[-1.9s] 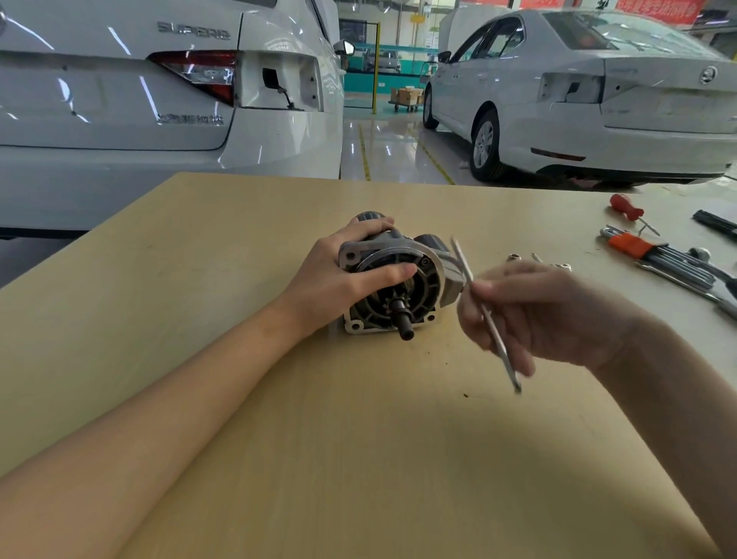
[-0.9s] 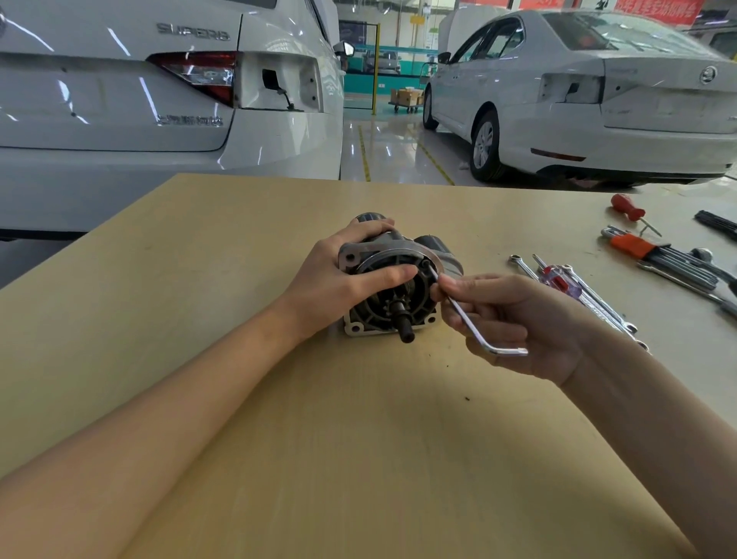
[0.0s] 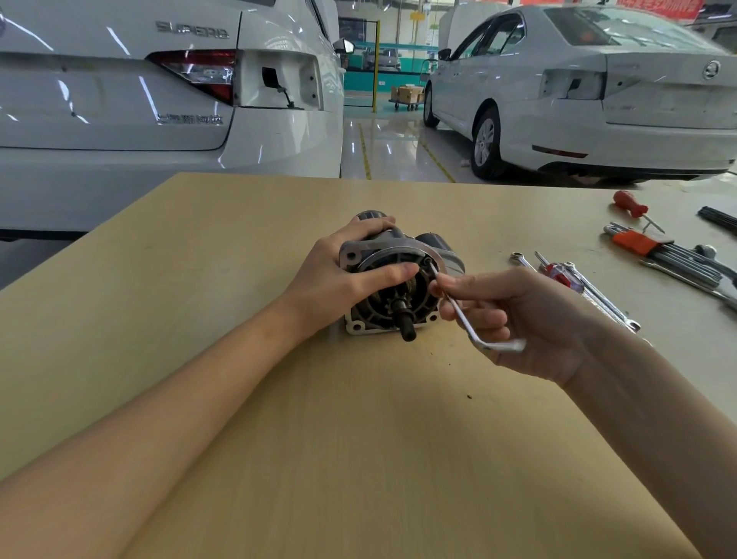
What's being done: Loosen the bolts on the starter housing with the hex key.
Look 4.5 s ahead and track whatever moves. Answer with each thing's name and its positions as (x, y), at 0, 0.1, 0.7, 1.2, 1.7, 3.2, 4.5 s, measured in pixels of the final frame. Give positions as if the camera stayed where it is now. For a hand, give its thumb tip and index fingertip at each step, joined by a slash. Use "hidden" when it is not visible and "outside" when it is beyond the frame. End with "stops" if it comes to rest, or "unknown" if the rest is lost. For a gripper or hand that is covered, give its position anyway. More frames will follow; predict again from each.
large silver hex key: (464, 319) (469, 311) (460, 315) (477, 312) (474, 317) (449, 280) (483, 308)
left hand: (415, 271)/(407, 227) (415, 270)/(406, 226) (414, 270)/(405, 230) (414, 269)/(404, 226) (411, 269)/(413, 226) (422, 267)/(432, 254) (416, 274)/(390, 227)
right hand: (439, 285)/(436, 290) (436, 281)/(445, 292) (448, 299)/(424, 289) (440, 276)/(427, 289) (434, 295)/(443, 300) (424, 275)/(430, 261) (447, 281)/(425, 295)

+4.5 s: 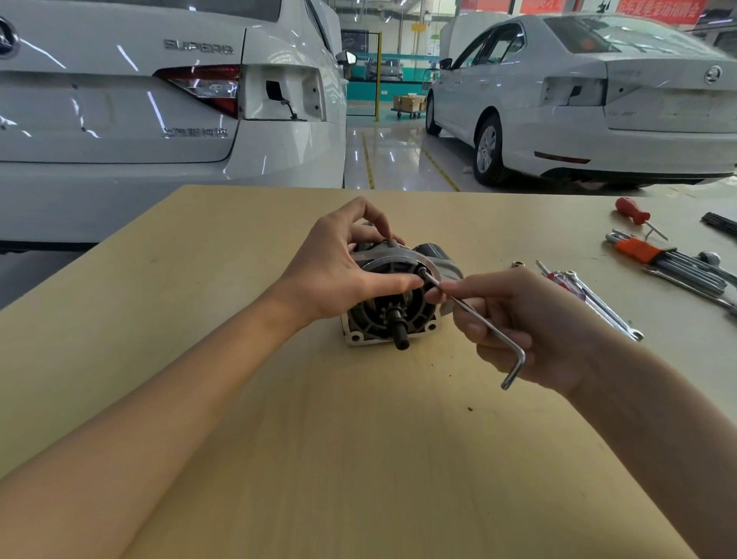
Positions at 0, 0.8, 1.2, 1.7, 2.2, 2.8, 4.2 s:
silver starter housing with shaft and solenoid: (394, 294) (397, 293) (393, 295) (391, 295) (397, 295) (391, 295) (402, 312)
large silver hex key: (483, 322) (506, 314) (457, 267) (430, 277) (536, 278) (456, 298) (555, 283)
dark steel bolt: (421, 273) (426, 275) (456, 288) (490, 304) (522, 319) hidden (546, 326)
left hand: (416, 286)/(389, 239) (420, 282)/(425, 257) (427, 282)/(426, 257) (415, 288)/(420, 254) (421, 289)/(418, 254) (341, 227)/(386, 240) (356, 229)/(388, 224)
right hand: (445, 295)/(425, 308) (443, 250)/(443, 286) (410, 271)/(429, 276) (412, 275)/(424, 277) (527, 290)/(544, 294) (430, 298)/(423, 275) (507, 232)/(486, 258)

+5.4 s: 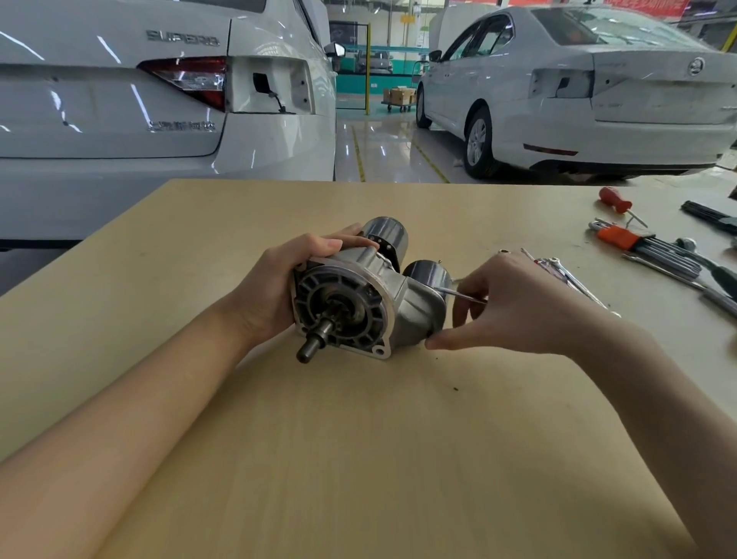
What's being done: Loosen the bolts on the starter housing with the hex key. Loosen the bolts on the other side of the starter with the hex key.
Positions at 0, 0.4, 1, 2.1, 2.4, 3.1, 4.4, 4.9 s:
silver starter housing with shaft and solenoid: (364, 305) (356, 304) (326, 347) (392, 373) (392, 361) (360, 297) (347, 295) (353, 298)
black cylindrical motor casing: (383, 239) (383, 239) (383, 239) (206, 304) (213, 296) stops
large silver hex key: (464, 296) (448, 300) (440, 253) (199, 288) (339, 228) (503, 329) (500, 342) (500, 342)
large silver combination wrench: (595, 312) (595, 312) (595, 312) (595, 312) (595, 312) (595, 312) (595, 312) (579, 316)
left hand: (336, 261)/(380, 262) (326, 268)/(377, 264) (291, 259)/(340, 291) (390, 357)/(406, 315) (388, 331)/(404, 297) (371, 270)/(330, 209) (319, 245)/(331, 241) (329, 251)/(342, 242)
right hand: (426, 344)/(461, 333) (418, 350)/(456, 340) (404, 259)/(424, 267) (200, 309)/(184, 280) (201, 201)/(200, 180) (474, 294)/(469, 298) (595, 287)/(596, 287) (567, 286)/(561, 287)

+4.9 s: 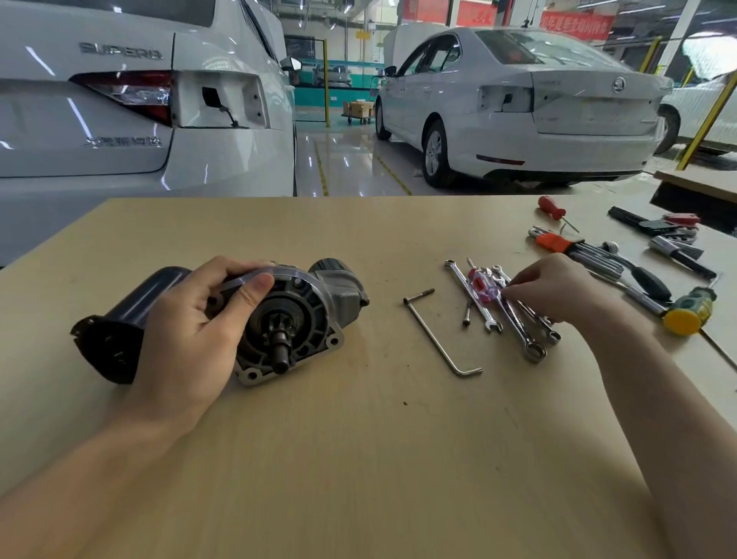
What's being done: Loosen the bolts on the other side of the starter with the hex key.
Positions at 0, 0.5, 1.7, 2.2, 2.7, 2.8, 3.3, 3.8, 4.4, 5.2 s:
silver starter housing with shaft and solenoid: (290, 320) (291, 320) (337, 313) (424, 316) (428, 319) (410, 322) (306, 318) (295, 322) stops
thin silver hex key: (720, 350) (720, 350) (720, 350) (720, 350) (618, 337) (590, 339) (576, 249) (438, 253) (419, 265) (411, 265)
left hand: (262, 274)/(276, 265) (261, 275)/(274, 264) (329, 286)/(330, 272) (419, 274)/(404, 267) (419, 282)/(409, 271) (403, 280)/(395, 272) (278, 277)/(286, 274) (262, 286)/(297, 264) (271, 286)/(294, 259) (272, 284)/(296, 258)
right hand: (508, 292)/(503, 293) (480, 287)/(462, 271) (485, 269)/(489, 275) (649, 345)/(654, 323) (677, 388)/(672, 392) (666, 375)/(665, 382) (564, 283)/(573, 295) (418, 258)/(403, 255) (398, 269)/(389, 267) (389, 270)/(379, 269)

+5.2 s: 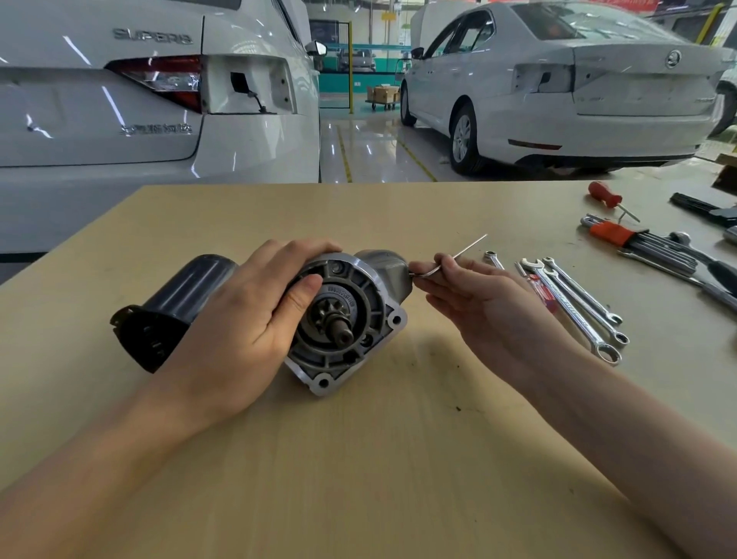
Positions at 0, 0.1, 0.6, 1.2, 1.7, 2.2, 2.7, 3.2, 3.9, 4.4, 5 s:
thin silver hex key: (455, 256) (454, 256) (461, 247) (437, 218) (361, 238) (366, 296) (462, 248) (461, 257) (461, 256) (459, 235) (455, 235)
left hand: (317, 275)/(342, 247) (318, 276)/(342, 249) (318, 278)/(344, 249) (320, 275)/(347, 246) (319, 275)/(341, 245) (326, 269)/(341, 260) (351, 265)/(353, 263) (346, 265)/(351, 257) (347, 270)/(346, 257) (353, 263)/(347, 257) (359, 267)/(354, 262)
right hand: (439, 261)/(428, 260) (438, 262)/(430, 260) (443, 255)/(433, 259) (427, 241)/(413, 233) (408, 263)/(384, 249) (409, 286)/(397, 288) (442, 265)/(442, 248) (436, 271)/(440, 260) (434, 266)/(439, 258) (431, 254)/(434, 239) (437, 273)/(435, 258)

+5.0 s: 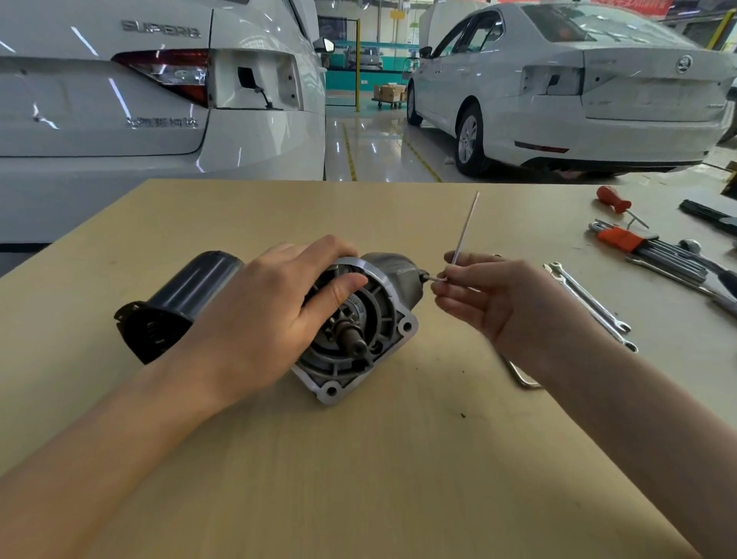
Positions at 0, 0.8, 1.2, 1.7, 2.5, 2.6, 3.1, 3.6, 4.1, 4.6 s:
thin silver hex key: (463, 237) (471, 250) (474, 247) (463, 226) (411, 216) (403, 219) (373, 268) (459, 217) (484, 270) (448, 275)
right hand: (444, 276)/(442, 261) (439, 279)/(445, 266) (439, 279)/(447, 265) (434, 271)/(438, 255) (426, 275)/(418, 247) (426, 276)/(414, 252) (427, 274)/(409, 267) (445, 269)/(444, 266) (442, 280)/(427, 273) (441, 270)/(436, 278)

